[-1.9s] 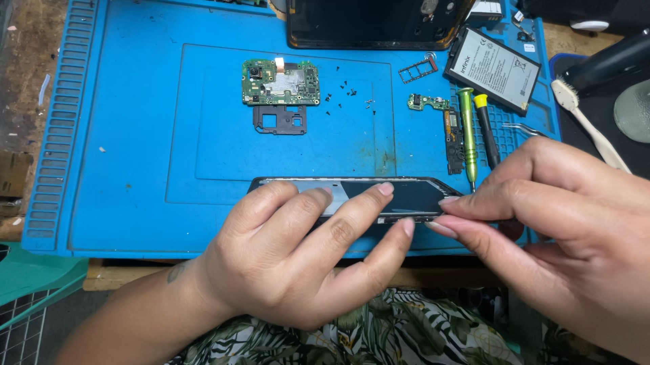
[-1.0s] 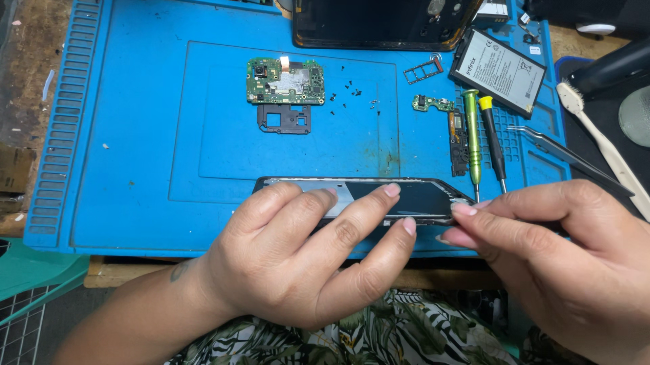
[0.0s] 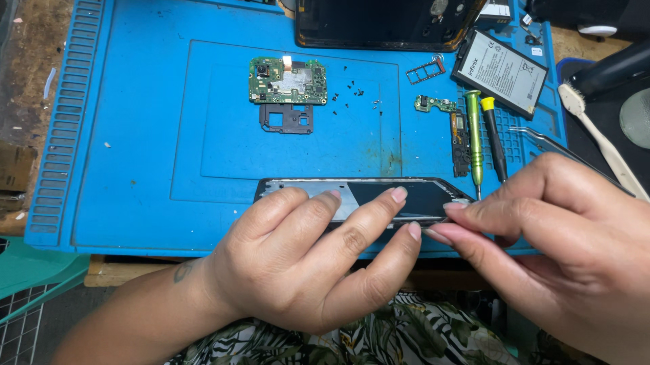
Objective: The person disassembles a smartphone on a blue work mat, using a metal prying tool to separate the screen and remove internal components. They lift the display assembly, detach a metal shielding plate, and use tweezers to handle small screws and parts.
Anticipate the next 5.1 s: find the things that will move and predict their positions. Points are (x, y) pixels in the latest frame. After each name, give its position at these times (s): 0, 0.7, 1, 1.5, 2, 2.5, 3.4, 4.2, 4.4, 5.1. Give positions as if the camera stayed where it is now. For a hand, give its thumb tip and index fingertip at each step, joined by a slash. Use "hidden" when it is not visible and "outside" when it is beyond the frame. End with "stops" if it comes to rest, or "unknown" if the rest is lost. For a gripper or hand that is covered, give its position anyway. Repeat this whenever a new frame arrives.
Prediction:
black smartphone frame: (365, 199) (369, 202) (370, 201) (373, 204) (402, 204) (406, 201) (386, 198) stops
thin flat metal prying tool: hidden (440, 229) (441, 231) (539, 262) (509, 265) (527, 245) (600, 243) (490, 202) (481, 199) (469, 209)
left hand: (398, 247)/(410, 224) (402, 245)/(412, 225) (401, 244)/(411, 224) (403, 243)/(409, 229) (397, 229)/(423, 203) (412, 231)/(430, 198) (416, 224)/(428, 206) (411, 209)/(421, 199) (412, 208)/(421, 202) (426, 217)/(427, 203)
right hand: (451, 241)/(458, 209) (449, 246)/(464, 224) (456, 244)/(462, 233) (465, 246)/(466, 223) (456, 214)/(458, 194) (461, 223)/(451, 204) (533, 222)/(563, 176) (508, 198)/(517, 198) (502, 197)/(505, 200) (496, 218)/(494, 217)

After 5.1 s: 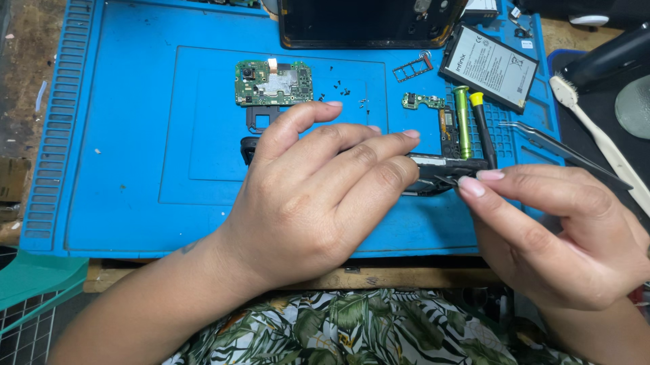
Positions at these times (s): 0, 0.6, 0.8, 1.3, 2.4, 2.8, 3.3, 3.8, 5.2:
black smartphone frame: (364, 166) (364, 165) (363, 165) (363, 165) (366, 164) (368, 163) (380, 191) (372, 188) (351, 185)
thin flat metal prying tool: (449, 181) (445, 177) (444, 176) (455, 175) (464, 176) (441, 172) (475, 182) (459, 187) (425, 177)
left hand: (400, 184)/(400, 170) (397, 181)/(399, 170) (399, 181)/(401, 166) (395, 183)/(403, 168) (398, 181)/(403, 166) (406, 184)/(415, 165) (396, 180)/(398, 170) (396, 181)/(401, 172) (401, 186)/(394, 171)
right hand: (477, 189)/(470, 185) (464, 184)/(457, 183) (465, 184)/(456, 183) (462, 186)/(442, 178) (484, 190)/(491, 170) (460, 192)/(471, 172) (485, 199)/(505, 179) (493, 195)/(477, 174) (460, 189)/(435, 166)

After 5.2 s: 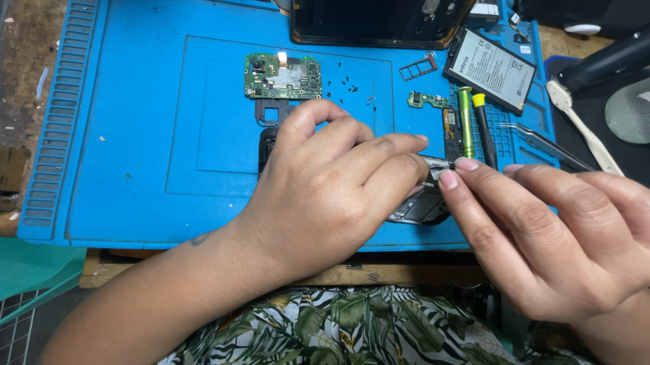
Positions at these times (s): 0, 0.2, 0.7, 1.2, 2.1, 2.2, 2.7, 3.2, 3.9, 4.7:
left hand: (416, 183)/(409, 168) (409, 179)/(411, 167) (411, 180)/(413, 168) (408, 181)/(417, 165) (406, 181)/(415, 166) (405, 182)/(414, 166) (407, 184)/(416, 164) (405, 180)/(410, 164) (401, 182)/(409, 165) (402, 185)/(406, 165)
right hand: (473, 188)/(449, 165) (488, 185)/(454, 168) (475, 184)/(449, 169) (481, 188)/(450, 170) (476, 185)/(453, 169) (476, 185)/(450, 168) (473, 178)/(455, 164) (466, 178)/(465, 170) (453, 186)/(459, 170) (449, 184)/(458, 171)

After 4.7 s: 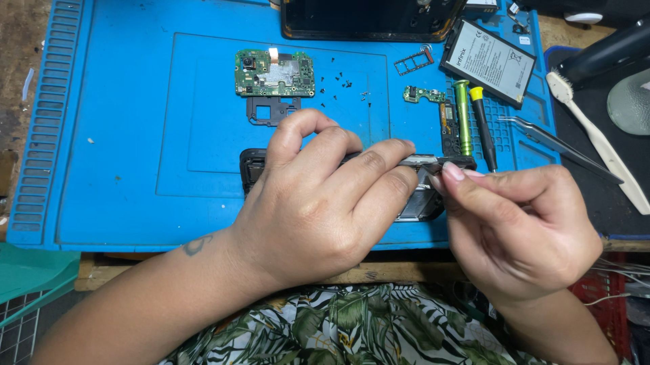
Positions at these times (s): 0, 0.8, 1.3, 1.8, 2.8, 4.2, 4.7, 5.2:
black smartphone frame: (356, 185) (358, 184) (357, 183) (358, 186) (496, 158) (421, 172) (420, 172) (425, 184)
thin flat metal prying tool: (434, 168) (436, 171) (431, 180) (447, 182) hidden (495, 150) (473, 157) (459, 170)
left hand: (399, 186)/(404, 166) (396, 185)/(401, 168) (398, 184)/(399, 171) (397, 187)/(402, 170) (448, 255)/(443, 188) (339, 222)/(354, 121) (357, 246)/(365, 193) (354, 213)/(387, 187)
right hand: (447, 183)/(456, 169) (444, 183)/(459, 181) (439, 197)/(453, 185) (454, 202)/(469, 186) (530, 169)/(599, 120) (457, 160)/(445, 118) (450, 161)/(435, 126) (447, 167)/(418, 133)

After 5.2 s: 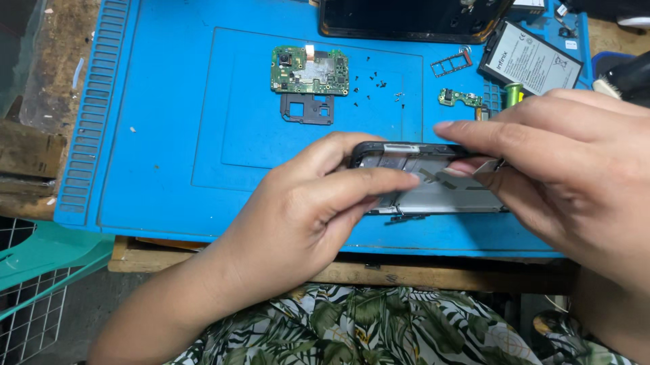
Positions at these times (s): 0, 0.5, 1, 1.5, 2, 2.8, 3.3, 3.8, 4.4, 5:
black smartphone frame: (452, 180) (450, 163) (433, 163) (447, 148) (501, 149) (531, 150) (530, 148) (540, 148) (559, 143) (577, 152)
thin flat metal prying tool: (487, 168) (425, 196) hidden hidden hidden hidden hidden hidden hidden hidden
left hand: (378, 205)/(414, 180) (370, 196)/(396, 164) (364, 202)/(400, 147) (387, 175)/(382, 47) (440, 174)/(466, 92) (422, 192)/(482, 103) (429, 199)/(479, 116) (427, 200)/(478, 124) (406, 214)/(476, 138) (405, 226)/(483, 153)
right hand: (475, 166)/(448, 129) (448, 202)/(436, 188) (455, 209)/(427, 197) (467, 208)/(465, 203) (549, 220)/(516, 210) (525, 186)/(506, 191) (534, 195)/(500, 191) (539, 203)/(501, 181) (527, 206)/(496, 186) (497, 218)/(501, 201)

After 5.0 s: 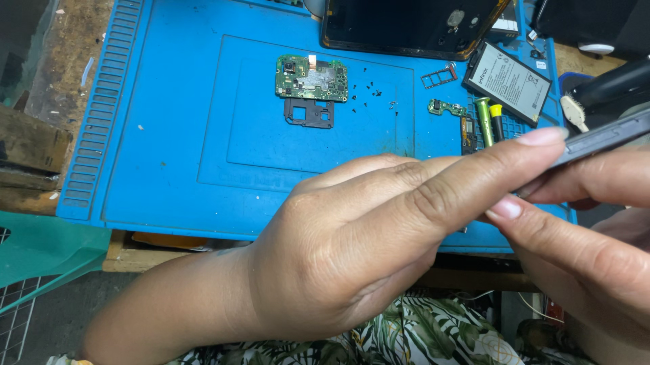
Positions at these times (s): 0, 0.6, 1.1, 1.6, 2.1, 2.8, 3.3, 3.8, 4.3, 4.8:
black smartphone frame: (574, 150) (585, 155) (631, 140) (638, 156) outside outside (643, 130) (552, 159) (514, 188) (522, 196)
left hand: (417, 221)/(496, 149) (428, 228)/(499, 154) (419, 241)/(511, 181) (421, 225)/(535, 167) (395, 240)/(542, 162) (433, 225)/(603, 129) (431, 214)/(553, 141) (465, 218)/(509, 98) (473, 232)/(507, 145) (475, 230)/(505, 156)
right hand: (494, 220)/(500, 202) (500, 222)/(500, 208) (519, 229)/(522, 225) (510, 216)/(509, 212) (525, 225)/(523, 214) (535, 236)/(504, 198) (526, 214)/(490, 184) (551, 212)/(521, 189) (521, 205)/(522, 199) (526, 214)/(545, 205)

